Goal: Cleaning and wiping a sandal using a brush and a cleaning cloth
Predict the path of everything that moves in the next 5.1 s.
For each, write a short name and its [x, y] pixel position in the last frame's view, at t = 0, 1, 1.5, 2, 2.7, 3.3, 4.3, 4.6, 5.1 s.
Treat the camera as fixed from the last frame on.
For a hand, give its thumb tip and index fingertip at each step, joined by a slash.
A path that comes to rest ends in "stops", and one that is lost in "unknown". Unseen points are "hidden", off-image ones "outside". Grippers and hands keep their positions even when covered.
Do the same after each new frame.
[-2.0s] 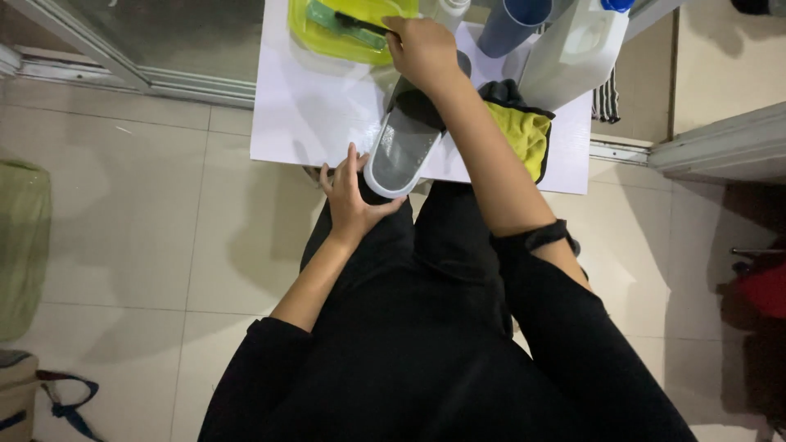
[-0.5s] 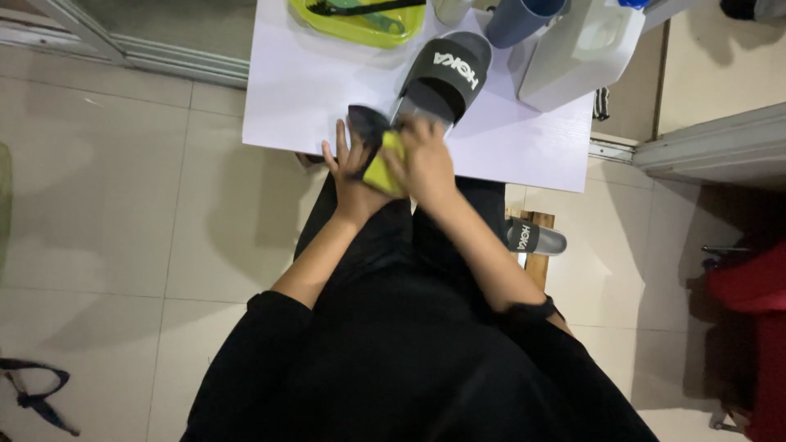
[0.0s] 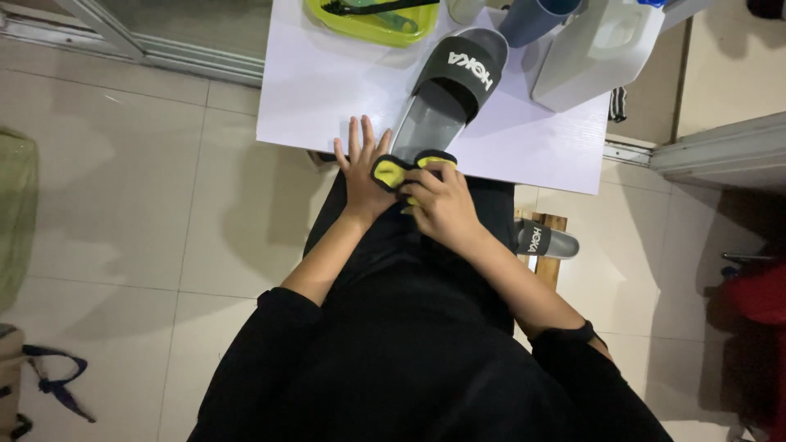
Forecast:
grey HOKA slide sandal: [443, 104] [443, 104] [443, 104] [443, 104] [443, 104] [443, 104] [439, 109] [412, 114] [413, 107]
yellow and black cleaning cloth: [409, 174] [429, 184] [423, 183] [438, 176] [439, 135] [435, 180] [455, 162] [506, 168] [527, 161]
left hand: [425, 183]/[389, 129] [430, 185]/[390, 130] [424, 182]/[395, 129] [414, 172]/[392, 133] [427, 181]/[392, 132] [415, 164]/[395, 127] [416, 180]/[391, 121] [370, 181]/[354, 106] [394, 148]/[383, 91]
right hand: [410, 205]/[403, 191] [436, 193]/[420, 174] [433, 186]/[420, 165] [417, 179]/[407, 169] [407, 137]/[397, 128] [425, 194]/[412, 189] [483, 155]/[468, 142] [533, 154]/[536, 134] [556, 147]/[563, 131]

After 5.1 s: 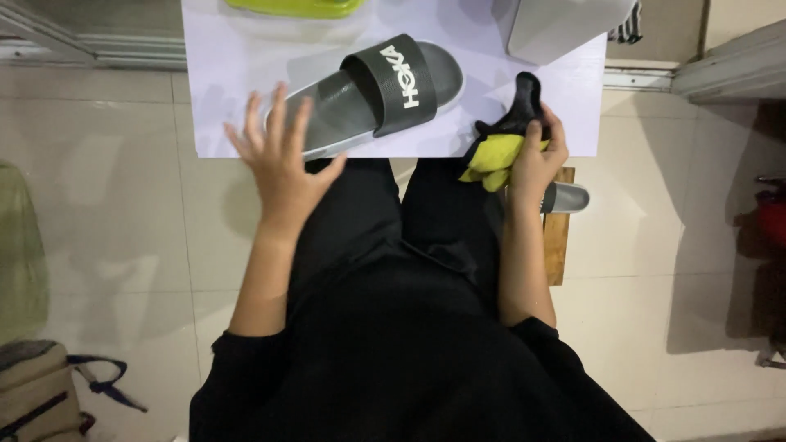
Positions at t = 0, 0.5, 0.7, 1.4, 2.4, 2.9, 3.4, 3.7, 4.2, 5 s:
yellow and black cleaning cloth: [504, 141] [522, 95] [533, 94] stops
black cleaning brush: outside outside outside outside outside [491, 133] [481, 78] [493, 95] [473, 92] [470, 86]
left hand: [343, 155]/[310, 99] [422, 111]/[360, 30] [415, 102]/[370, 47] [406, 104]/[374, 75] [401, 104]/[384, 88] [419, 127]/[415, 67] [440, 124]/[406, 98] [428, 129]/[399, 104] [411, 103]/[391, 108] [406, 109]/[393, 101]
right hand: [534, 123]/[540, 104] [499, 71]/[508, 42] outside outside [430, 6]/outside [503, 160]/[499, 132] [502, 106]/[491, 78] [517, 122]/[506, 104] [495, 120]/[484, 92] [494, 113]/[481, 88]

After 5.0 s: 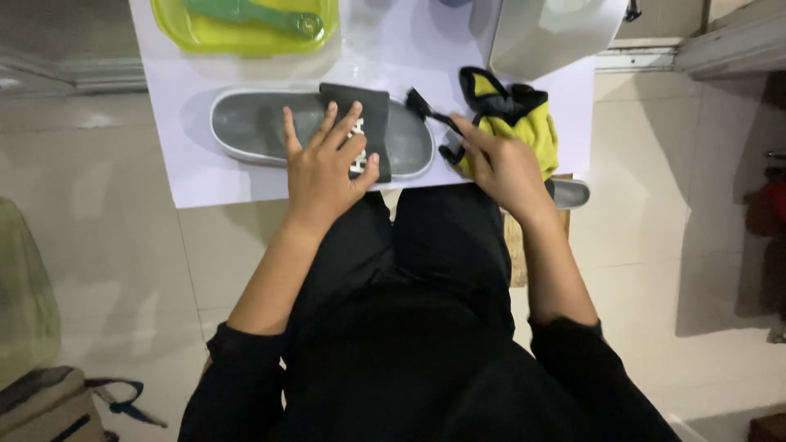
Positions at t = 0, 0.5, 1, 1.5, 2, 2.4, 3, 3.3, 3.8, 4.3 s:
black cleaning brush: [443, 119] [446, 127] [430, 125] [415, 111] [433, 124] [438, 129] [448, 191] [447, 165] [439, 182] [424, 199]
left hand: [375, 154]/[362, 145] [373, 155]/[362, 145] [373, 157]/[362, 147] [372, 155]/[361, 145] [375, 157]/[362, 146] [376, 156]/[363, 145] [407, 160]/[376, 119] [409, 160]/[373, 118] [409, 161]/[374, 119] [404, 164]/[374, 117]
right hand: [469, 149]/[454, 124] [485, 153]/[465, 131] [470, 151]/[447, 123] [445, 132]/[427, 105] [461, 144]/[443, 123] [467, 150]/[453, 130] [459, 216]/[459, 180] [461, 199]/[463, 160] [455, 214]/[446, 173] [434, 221]/[431, 186]

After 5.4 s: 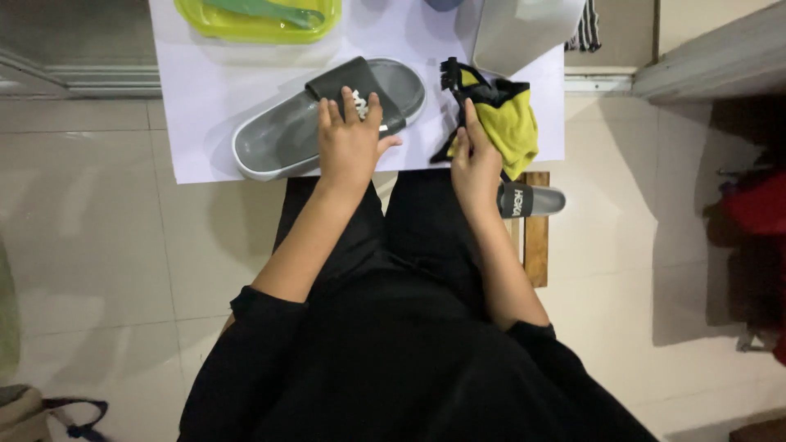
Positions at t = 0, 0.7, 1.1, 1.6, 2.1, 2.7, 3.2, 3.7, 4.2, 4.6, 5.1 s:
grey HOKA slide sandal: [329, 118] [323, 118] [321, 118] [325, 120] [328, 122] [327, 122] [325, 119] [319, 118] [316, 134] [321, 131] [353, 131]
yellow and black cleaning cloth: [500, 123] [500, 123] [439, 133] [436, 145] [453, 143] [443, 103] [453, 130] [432, 110] [460, 162] [441, 168] [347, 155]
black cleaning brush: [462, 101] [249, 23] stops
left hand: [399, 145]/[371, 96] [391, 152]/[373, 104] [389, 137]/[367, 86] [388, 138]/[362, 81] [387, 140]/[362, 88] [383, 135]/[361, 86] [382, 127]/[356, 71] [300, 128]/[274, 97] [309, 172]/[257, 85] [314, 190]/[244, 120] [369, 223]/[307, 180]
right hand: [467, 133]/[469, 101] [457, 58]/[459, 20] [448, 138]/[446, 126] [425, 157]/[430, 145] [427, 156]/[414, 136] [398, 87]/[391, 57] [432, 113]/[436, 91] [390, 86]/[375, 51] [444, 139]/[451, 126] [462, 139]/[490, 115] [333, 151]/[332, 124]

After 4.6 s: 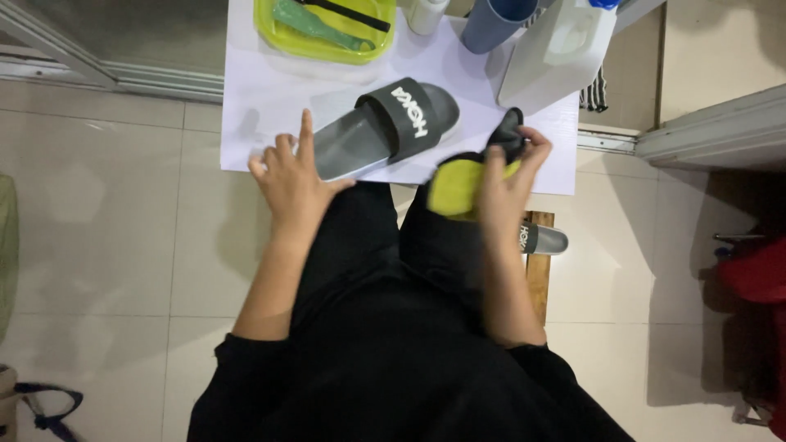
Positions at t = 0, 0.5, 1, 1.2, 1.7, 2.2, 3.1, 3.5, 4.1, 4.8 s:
grey HOKA slide sandal: [368, 133] [396, 136] [407, 130] [409, 125] [409, 125] [409, 125] [411, 118] [410, 123] [415, 136] [415, 125]
yellow and black cleaning cloth: [473, 176] [384, 160] [459, 183] [430, 207] [407, 191] [404, 154] [414, 166] [412, 214] [426, 210] [422, 206]
left hand: [351, 187]/[306, 113] [395, 225]/[347, 176] [425, 227]/[375, 160] [422, 235]/[430, 175] [354, 192]/[352, 158] [362, 145]/[361, 112] [364, 113]/[405, 86] [379, 120]/[405, 86] [416, 186]/[397, 143] [393, 207]/[402, 176]
right hand: [493, 152]/[522, 134] [371, 156]/[374, 132] [490, 165]/[499, 150] [431, 203]/[446, 150] [496, 164]/[505, 149] [369, 204]/[385, 166] [406, 187]/[397, 150] [409, 232]/[408, 197] [429, 209]/[446, 166] [404, 229]/[415, 208]

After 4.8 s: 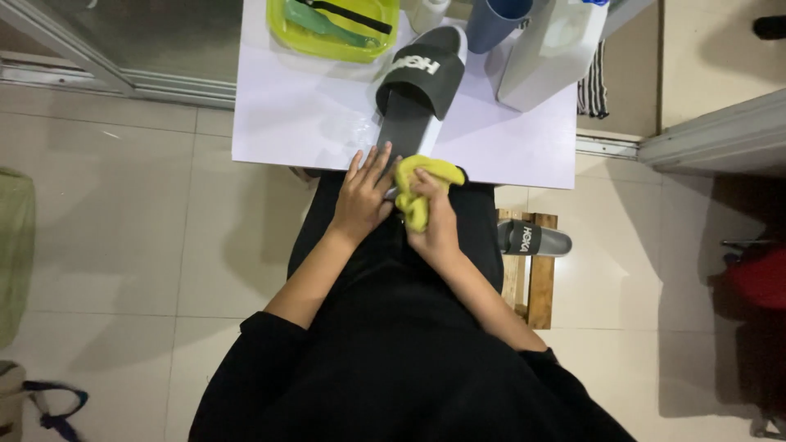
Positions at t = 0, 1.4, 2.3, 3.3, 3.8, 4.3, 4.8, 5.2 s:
grey HOKA slide sandal: [415, 110] [418, 121] [417, 115] [411, 122] [410, 116] [404, 118] [389, 107] [387, 122]
yellow and black cleaning cloth: [421, 184] [438, 186] [415, 166] [493, 133] [438, 86] [502, 138] [502, 126] [502, 126]
left hand: [394, 193]/[403, 161] [406, 223]/[405, 209] [407, 173]/[382, 137] [406, 154]/[385, 117] [430, 188]/[409, 147] [378, 161]/[386, 138] [363, 171]/[353, 144] [346, 164]/[348, 150]
right hand: [405, 211]/[415, 189] [458, 162]/[461, 153] [415, 172]/[446, 149] [524, 125]/[562, 109] [452, 82]/[452, 72] [535, 129]/[535, 122] [482, 105]/[485, 86] [373, 4]/outside

